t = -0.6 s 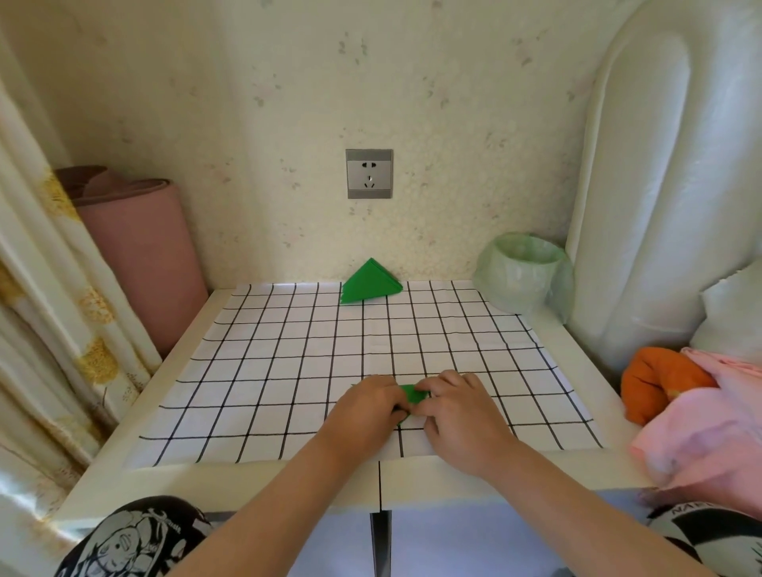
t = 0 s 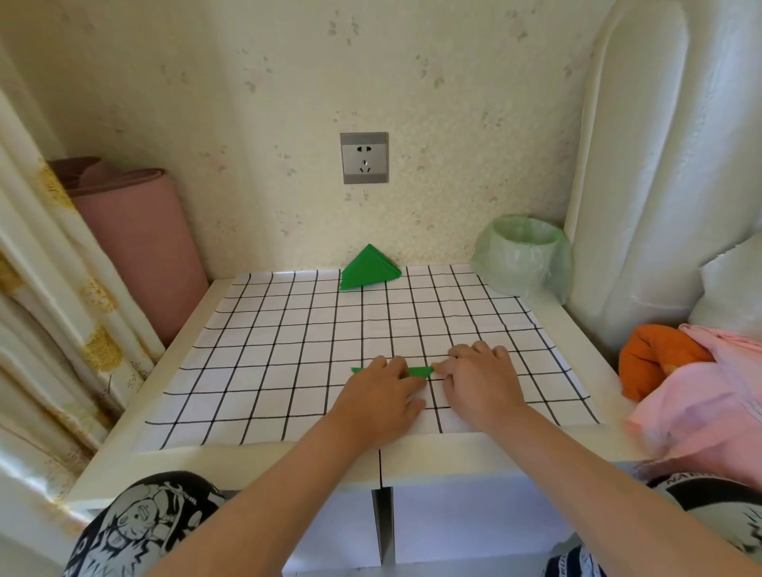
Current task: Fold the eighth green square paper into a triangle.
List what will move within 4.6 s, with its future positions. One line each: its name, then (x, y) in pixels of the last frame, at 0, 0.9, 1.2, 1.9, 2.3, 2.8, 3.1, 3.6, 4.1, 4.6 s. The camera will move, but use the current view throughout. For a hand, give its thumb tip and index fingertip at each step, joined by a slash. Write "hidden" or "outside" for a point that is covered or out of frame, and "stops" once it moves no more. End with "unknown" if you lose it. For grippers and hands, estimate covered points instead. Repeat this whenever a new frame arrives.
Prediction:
green folded paper triangle: (412, 372) (399, 380) (398, 380) (401, 386) (391, 375) (389, 366) (389, 372) (366, 351) (370, 352) (375, 357)
left hand: (424, 393)/(424, 375) (402, 406)/(405, 418) (398, 406)/(404, 413) (408, 397)/(410, 375) (402, 384)/(404, 369) (381, 336)/(388, 343) (386, 341)/(391, 349) (355, 322)/(364, 336) (363, 323)/(369, 334) (352, 335)/(360, 345)
right hand: (446, 369)/(429, 360) (443, 381)/(428, 383) (439, 377)/(428, 383) (410, 389)/(405, 378) (407, 363)/(411, 374) (404, 340)/(401, 347) (394, 338)/(392, 346) (415, 337)/(413, 343) (396, 334)/(396, 344) (400, 336)/(399, 345)

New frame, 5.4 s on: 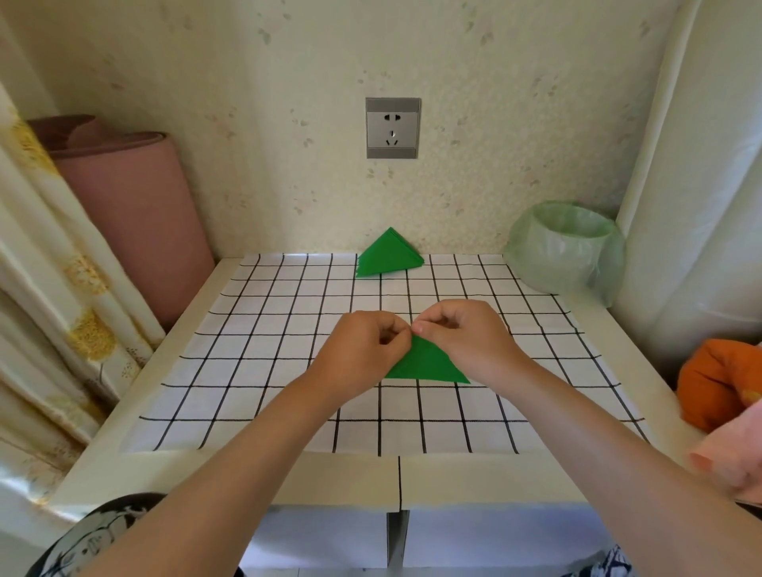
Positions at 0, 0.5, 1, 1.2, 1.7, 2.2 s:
green folded paper triangle: (425, 363) (449, 322) (414, 308) (396, 279) (388, 267) (387, 257)
left hand: (407, 332)/(413, 344) (367, 323)/(372, 337) (382, 298)/(391, 298) (367, 273)/(373, 273) (364, 272)/(366, 263) (358, 264)/(363, 257)
right hand: (413, 323)/(410, 328) (452, 287)/(449, 293) (418, 283)/(415, 279) (422, 282)/(417, 281) (407, 269)/(407, 266) (409, 262)/(414, 251)

